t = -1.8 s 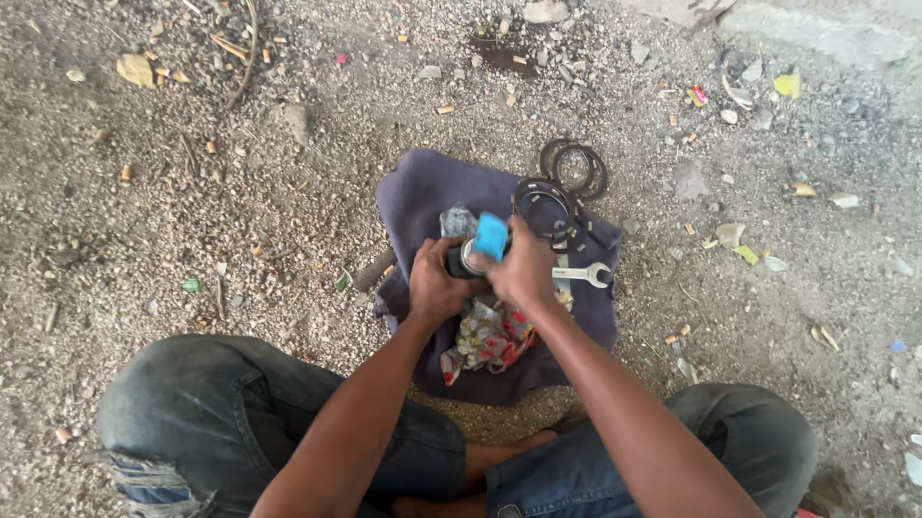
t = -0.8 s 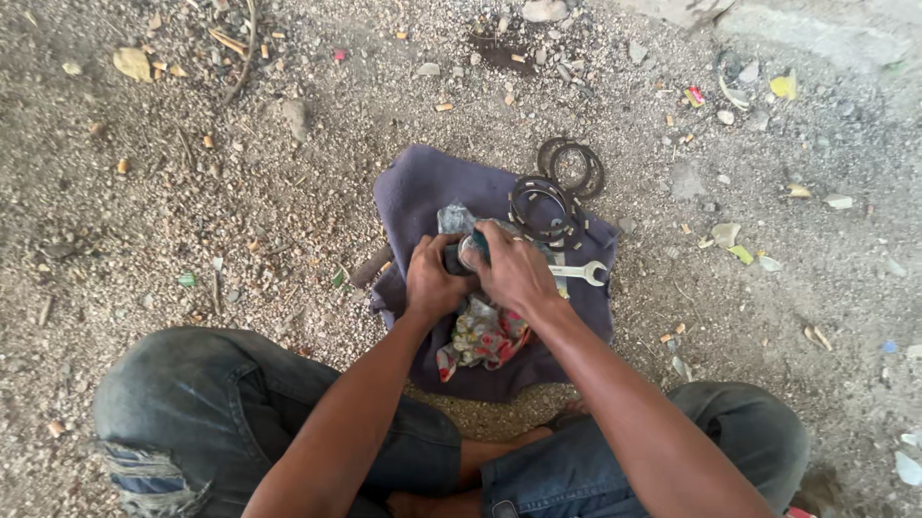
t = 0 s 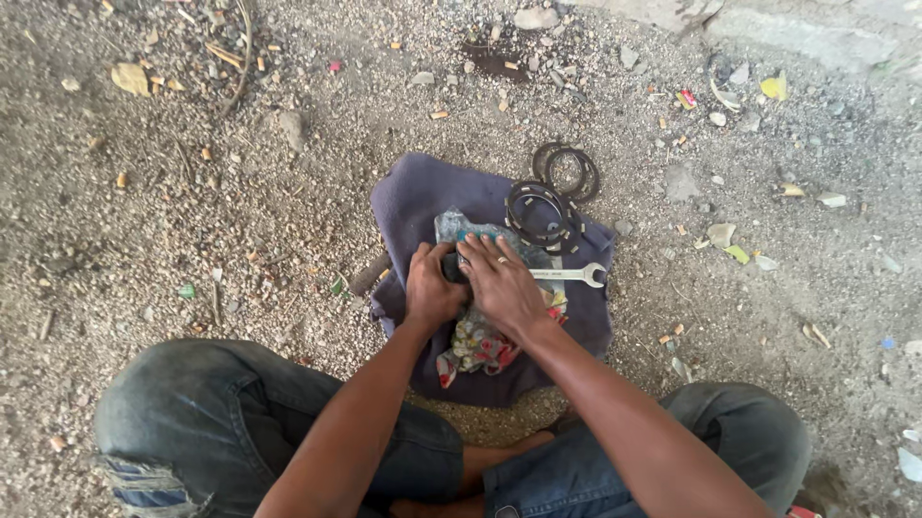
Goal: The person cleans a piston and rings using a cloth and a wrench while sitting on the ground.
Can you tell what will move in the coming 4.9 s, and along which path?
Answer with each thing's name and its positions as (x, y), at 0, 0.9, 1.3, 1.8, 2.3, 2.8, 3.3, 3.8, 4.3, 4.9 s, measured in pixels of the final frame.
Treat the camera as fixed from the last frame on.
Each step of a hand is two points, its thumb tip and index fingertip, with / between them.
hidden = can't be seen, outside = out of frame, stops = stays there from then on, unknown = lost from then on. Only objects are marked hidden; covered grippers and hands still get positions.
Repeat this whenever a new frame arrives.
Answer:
blue sandpaper piece: (483, 240) (482, 260) (477, 254) (481, 240) (478, 262) (478, 233) (481, 259) (501, 248) (494, 245) (492, 243)
right hand: (467, 272)/(465, 247) (482, 285)/(472, 258) (488, 279)/(474, 256) (471, 274)/(468, 250) (481, 294)/(473, 264) (470, 271)/(467, 243) (485, 287)/(475, 264) (502, 262)/(491, 238) (486, 282)/(484, 255) (484, 268)/(478, 244)

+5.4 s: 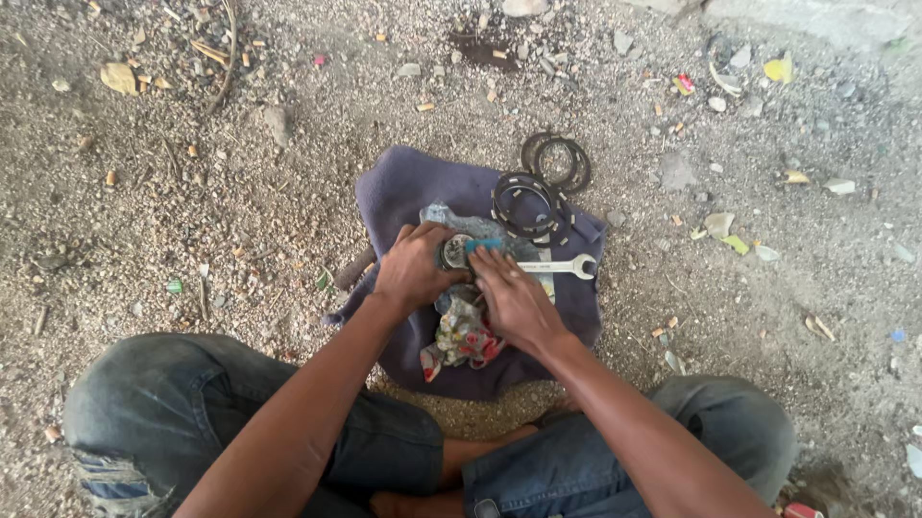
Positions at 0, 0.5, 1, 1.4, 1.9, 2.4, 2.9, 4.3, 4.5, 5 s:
blue sandpaper piece: (484, 246) (484, 241) (490, 249) (484, 253) (482, 235) (478, 255) (479, 241) (490, 240) (480, 247) (462, 243)
left hand: (464, 276)/(452, 233) (465, 276)/(452, 234) (467, 278)/(453, 236) (469, 276)/(453, 235) (468, 277)/(453, 233) (471, 276)/(455, 232) (467, 280)/(455, 237) (435, 211)/(465, 219) (433, 208)/(461, 213) (402, 200)/(445, 209)
right hand: (481, 276)/(475, 247) (480, 269)/(476, 242) (485, 280)/(482, 249) (481, 284)/(478, 253) (482, 268)/(477, 241) (482, 278)/(475, 253) (482, 269)/(473, 244) (506, 235)/(486, 224) (469, 263)/(464, 243) (480, 263)/(454, 249)

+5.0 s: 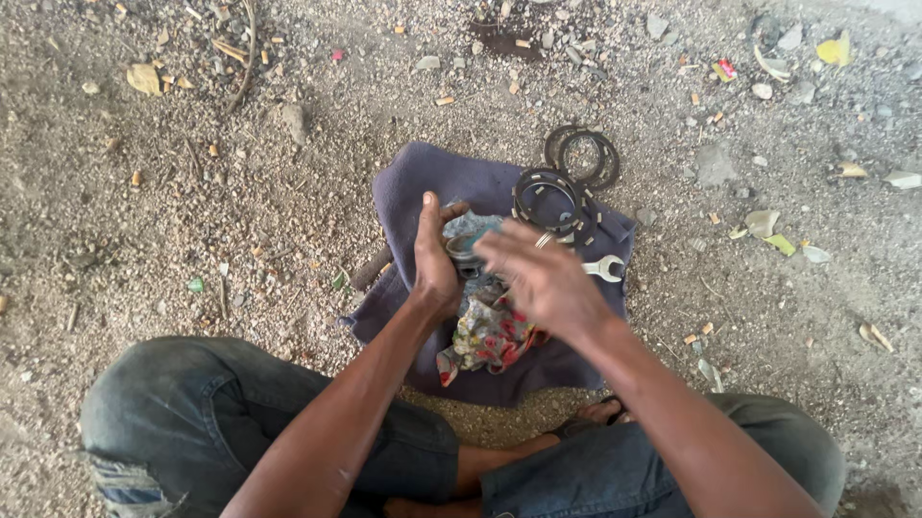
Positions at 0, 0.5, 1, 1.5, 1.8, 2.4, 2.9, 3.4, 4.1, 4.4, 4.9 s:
metal piston: (465, 255) (466, 249) (474, 254) (480, 262) (488, 265) (480, 276) (486, 269) (469, 253) (471, 234) (469, 242) (464, 240)
blue sandpaper piece: (483, 245) (478, 250) (475, 262) (479, 265) (494, 241) (478, 273) (489, 255) (474, 258) (490, 239) hidden hidden
left hand: (421, 201)/(467, 208) (425, 194)/(469, 198) (437, 195)/(471, 188) (456, 198)/(481, 188) (456, 200)/(485, 187) (464, 204)/(501, 192) (469, 210)/(496, 185) (423, 191)/(442, 178) (449, 200)/(475, 225) (456, 209)/(484, 230) (448, 218)/(469, 228)
right hand: (501, 265)/(474, 252) (514, 270)/(484, 256) (522, 275)/(488, 263) (526, 273)/(490, 259) (529, 266)/(490, 251) (534, 281)/(490, 273) (520, 280)/(493, 258) (481, 285)/(478, 249) (488, 253)/(491, 230) (474, 279)/(488, 223) (486, 265)/(482, 223)

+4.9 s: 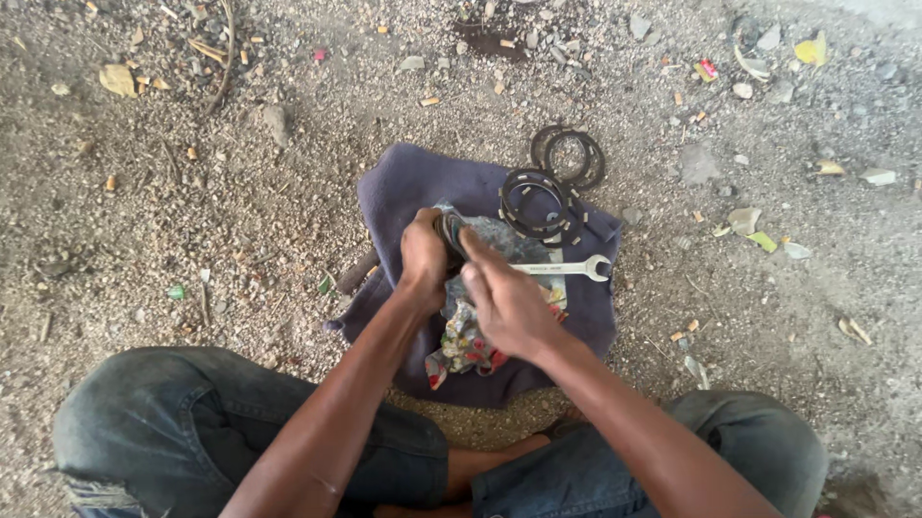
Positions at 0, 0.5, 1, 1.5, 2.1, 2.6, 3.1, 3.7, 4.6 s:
metal piston: (449, 237) (451, 218) (456, 213) (448, 217) (463, 222) (468, 232) (470, 233) (443, 232) (444, 243)
left hand: (432, 216)/(455, 225) (434, 195)/(442, 206) (435, 177)/(432, 195) (428, 178)/(424, 190) (466, 202)/(456, 202) (480, 215)/(465, 186) (479, 225)/(464, 219) (431, 199)/(455, 210) (446, 209)/(472, 220)
right hand: (473, 263)/(467, 220) (482, 248)/(477, 210) (501, 217)/(487, 232) (488, 236)/(467, 214) (502, 224)/(468, 210) (504, 228)/(472, 230) (511, 232)/(488, 246) (461, 273)/(457, 222) (467, 274)/(455, 232)

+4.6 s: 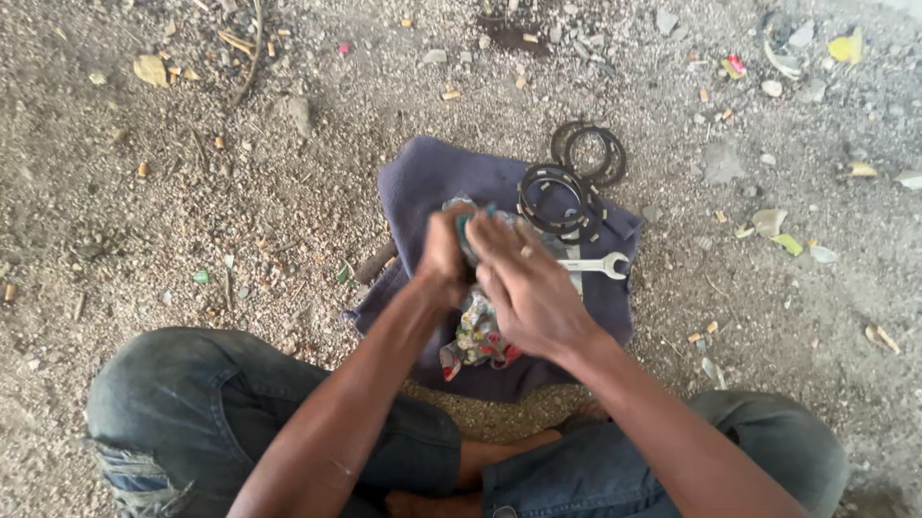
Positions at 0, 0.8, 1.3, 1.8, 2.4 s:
metal piston: (465, 237) (471, 236) (471, 235) (486, 243) (475, 241)
blue sandpaper piece: (473, 222) (485, 231) (490, 225) (496, 219) (475, 234)

